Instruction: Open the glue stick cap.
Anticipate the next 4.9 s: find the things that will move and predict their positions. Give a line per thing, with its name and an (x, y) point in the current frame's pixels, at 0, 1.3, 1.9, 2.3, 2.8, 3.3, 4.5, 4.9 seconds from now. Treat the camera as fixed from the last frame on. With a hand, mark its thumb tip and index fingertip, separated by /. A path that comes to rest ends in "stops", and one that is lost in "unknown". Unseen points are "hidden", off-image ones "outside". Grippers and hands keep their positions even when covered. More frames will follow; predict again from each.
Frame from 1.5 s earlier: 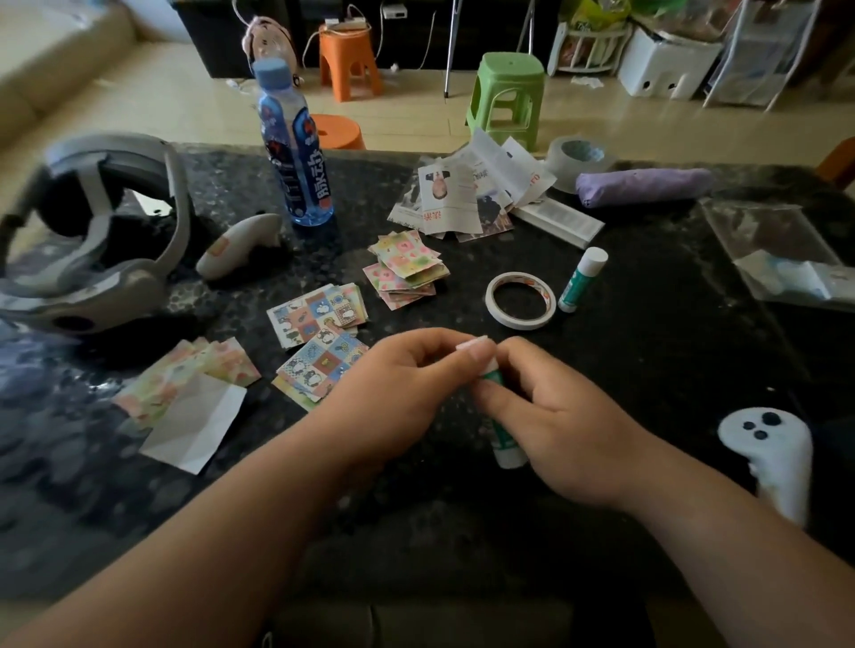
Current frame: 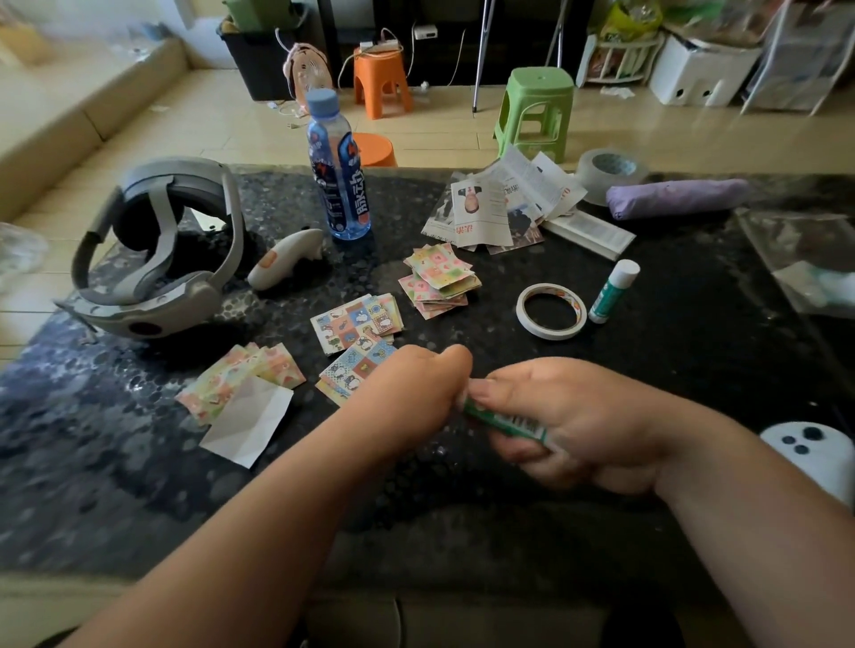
green and white glue stick: (510, 422) (632, 359) (528, 369) (480, 339) (459, 374) (453, 360) (455, 366) (450, 385)
left hand: (441, 371)/(443, 366) (484, 371)/(482, 412) (542, 372)/(530, 363) (475, 328)/(477, 330) (454, 358)/(450, 359) (443, 333)/(446, 346) (459, 339)/(434, 371) (466, 344)/(439, 372)
right hand: (469, 381)/(483, 419) (599, 364)/(616, 369) (498, 388)/(526, 360) (524, 361)/(506, 354) (479, 370)/(489, 442) (502, 348)/(476, 416) (512, 376)/(480, 406) (465, 399)/(477, 457)

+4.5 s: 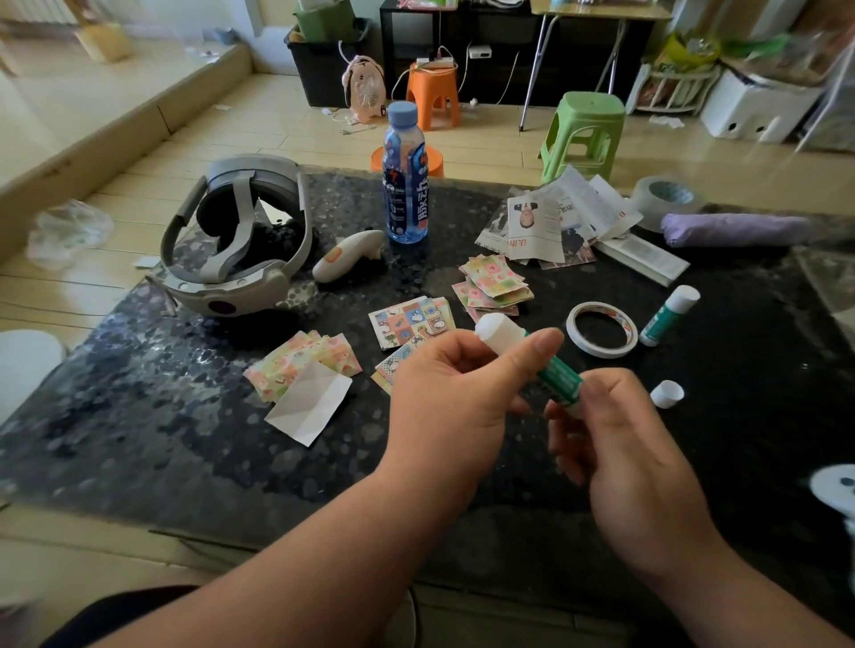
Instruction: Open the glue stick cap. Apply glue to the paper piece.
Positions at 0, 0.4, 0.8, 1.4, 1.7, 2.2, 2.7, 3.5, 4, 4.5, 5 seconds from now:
green and white glue stick: (538, 365) (531, 383) (529, 423) (566, 379) (559, 385) (543, 396) (553, 423) (590, 390) (605, 404) (599, 425) (627, 451)
white paper piece: (309, 402) (309, 402) (309, 402) (311, 402) (312, 401) (332, 398) (470, 400) (510, 409) (530, 434) (518, 453) (507, 494)
small stack of white papers: hidden hidden hidden hidden hidden hidden (446, 465) (422, 438) (397, 402) (395, 407) (392, 412)
left hand: (552, 339)/(512, 369) (551, 346)/(518, 370) (558, 396)/(534, 407) (365, 392)/(344, 411) (286, 398)/(270, 400) (313, 402)/(303, 385) (451, 416)/(433, 438) (423, 421)/(392, 434) (374, 378)/(380, 398) (481, 393)/(471, 412) (511, 463)/(500, 483)
right hand: (593, 380)/(555, 406) (538, 398)/(554, 452) (514, 441)/(501, 436) (543, 385)/(555, 390) (534, 398)/(552, 401) (513, 399)/(516, 403) (501, 422)/(522, 434) (541, 387)/(546, 396) (558, 408)/(564, 419) (547, 427)/(554, 434) (578, 434)/(580, 455)

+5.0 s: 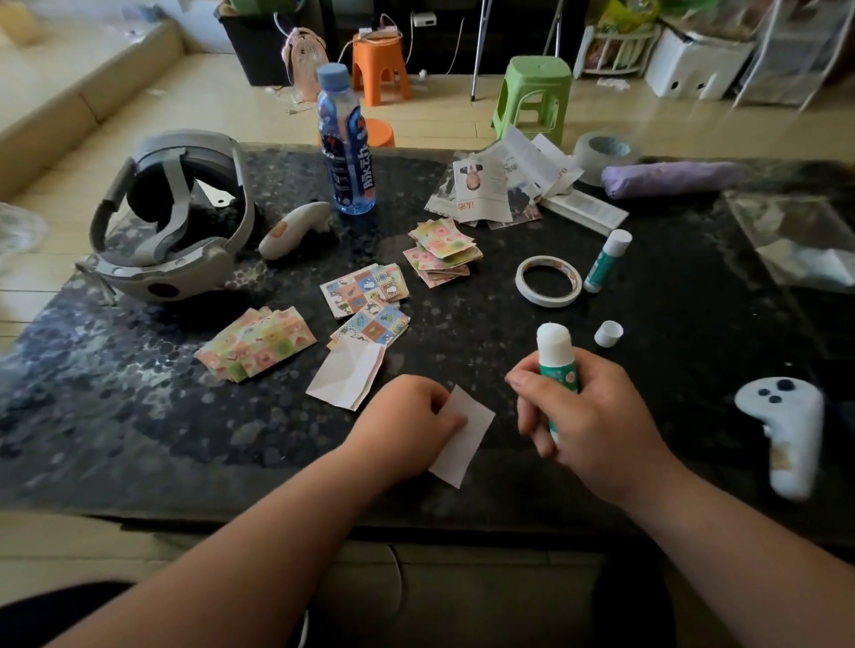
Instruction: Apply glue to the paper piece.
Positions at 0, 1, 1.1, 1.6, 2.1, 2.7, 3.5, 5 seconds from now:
green and white glue stick: (560, 377) (500, 348) (494, 345) (530, 397) (534, 394) (507, 384) (523, 393) (561, 378)
white paper piece: (461, 436) (467, 431) (467, 431) (467, 431) (467, 431) (467, 431) (467, 431) (479, 443)
left hand: (465, 409)/(454, 426) (490, 321)/(488, 337) (483, 320)/(484, 335) (524, 363)/(525, 361) (511, 500)/(492, 425) (512, 501)/(498, 425) (512, 502)/(499, 426) (458, 421)/(447, 374)
right hand: (516, 368)/(519, 387) (532, 367)/(524, 354) (535, 350)/(533, 370) (522, 365)/(489, 387) (512, 393)/(520, 394) (486, 382)/(489, 377) (499, 393)/(509, 396) (550, 377)/(557, 379)

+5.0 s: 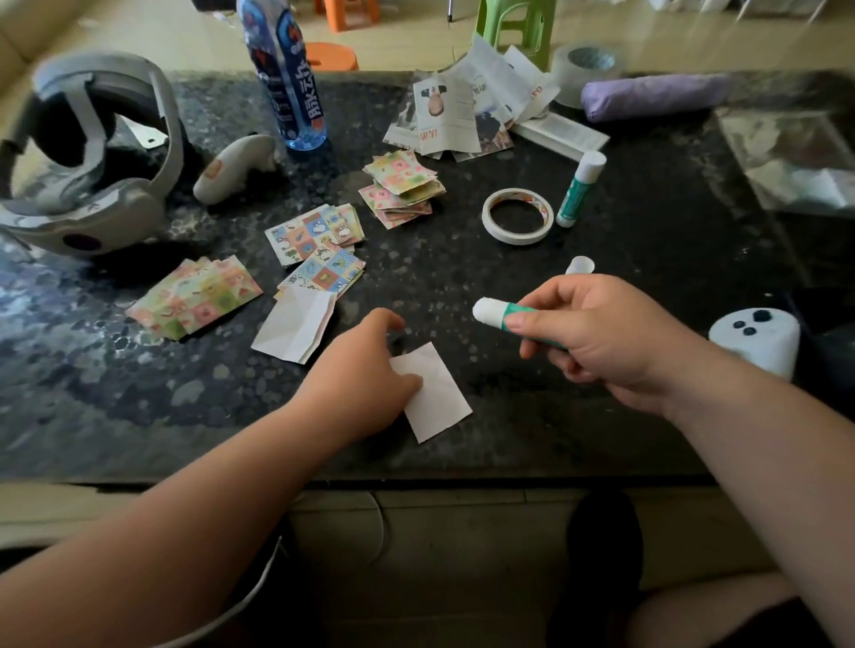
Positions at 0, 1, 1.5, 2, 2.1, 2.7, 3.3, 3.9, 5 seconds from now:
green and white glue stick: (518, 318) (460, 352) (482, 391) (543, 328) (544, 318) (545, 304) (462, 342) (438, 349) (468, 350)
white paper piece: (432, 391) (432, 394) (432, 394) (432, 394) (440, 402) (441, 408) (400, 387) (335, 395) (335, 395)
left hand: (413, 370)/(403, 321) (424, 402)/(416, 340) (426, 400)/(418, 342) (426, 397)/(410, 317) (433, 389)/(416, 318) (419, 378)/(443, 310) (403, 396)/(408, 360) (403, 404)/(408, 354) (386, 395)/(378, 307)
right hand: (505, 318)/(515, 319) (440, 357)/(442, 349) (465, 397)/(469, 393) (523, 312)/(525, 329) (521, 302)/(526, 318) (525, 275)/(523, 306) (432, 350)/(442, 339) (421, 352)/(428, 347) (445, 352)/(462, 355)

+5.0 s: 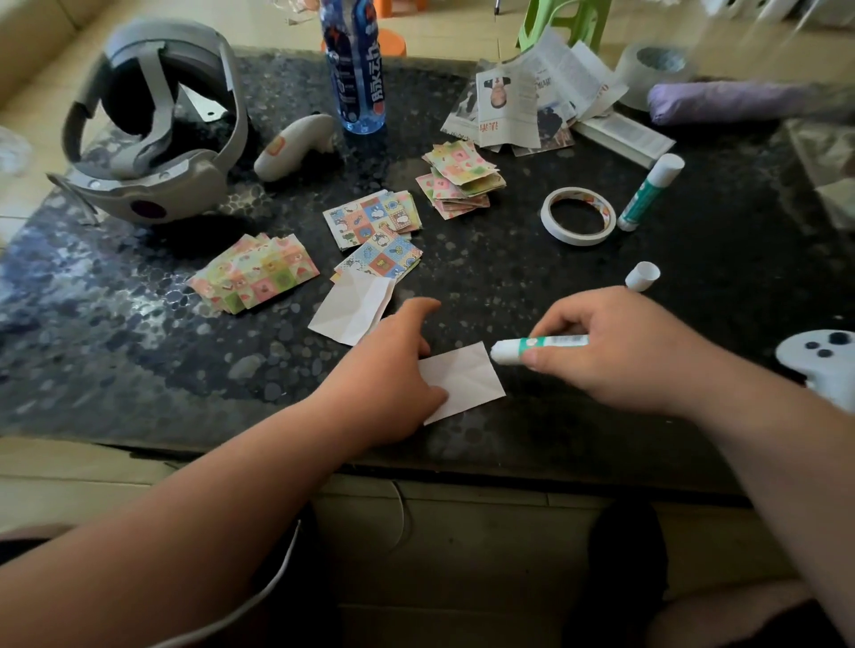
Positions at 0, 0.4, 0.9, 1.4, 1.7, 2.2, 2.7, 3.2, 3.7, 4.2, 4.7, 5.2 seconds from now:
green and white glue stick: (541, 347) (473, 352) (444, 363) (459, 358) (489, 343) (501, 344) (499, 362) (510, 369) (525, 364) (523, 353) stops
white paper piece: (462, 381) (462, 381) (462, 381) (462, 381) (462, 381) (462, 381) (462, 381) (451, 382) (490, 402) (482, 401) stops
left hand: (445, 386)/(440, 297) (461, 414)/(424, 393) (456, 461)/(441, 394) (455, 466)/(450, 384) (457, 464)/(451, 388) (456, 465)/(448, 391) (457, 426)/(449, 393) (440, 353)/(433, 355) (470, 400)/(454, 387) (472, 399)/(480, 355) stops
right hand: (517, 347)/(533, 352) (458, 353)/(472, 349) (428, 368)/(436, 361) (446, 360)/(454, 355) (470, 345)/(481, 340) (486, 348)/(491, 341) (472, 372)/(489, 362) (486, 374)/(496, 366) (505, 368)/(507, 358) (504, 354)/(511, 352) (501, 367)/(511, 365) (502, 355)/(507, 355)

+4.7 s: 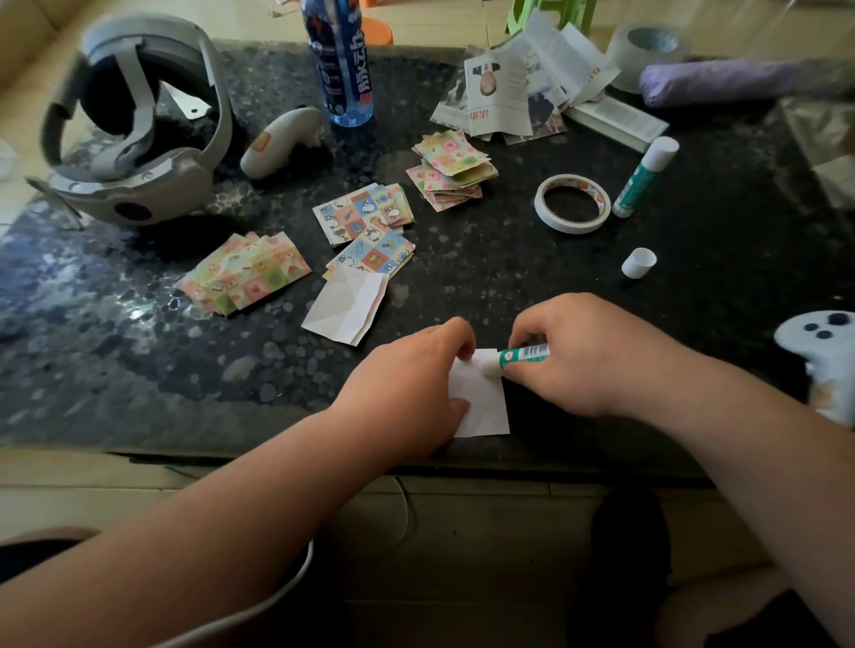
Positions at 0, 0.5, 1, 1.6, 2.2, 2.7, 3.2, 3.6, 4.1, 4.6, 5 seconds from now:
green and white glue stick: (521, 355) (521, 349) (527, 392) (534, 372) (508, 380) (515, 381) (505, 381) (490, 365) (480, 359) (491, 339) (499, 323)
left hand: (470, 391)/(474, 347) (472, 390)/(476, 346) (470, 392)/(473, 346) (469, 403)/(470, 381) (474, 418)/(463, 385) (475, 420)/(448, 374) (473, 421)/(436, 371) stops
right hand: (499, 360)/(508, 358) (499, 348)/(504, 348) (502, 403)/(519, 403) (507, 383)/(520, 379) (480, 391)/(489, 384) (493, 397)/(499, 392) (480, 396)/(489, 391) (464, 374)/(475, 368) (454, 368)/(467, 363) (465, 346)/(479, 339) (475, 324)/(491, 324)

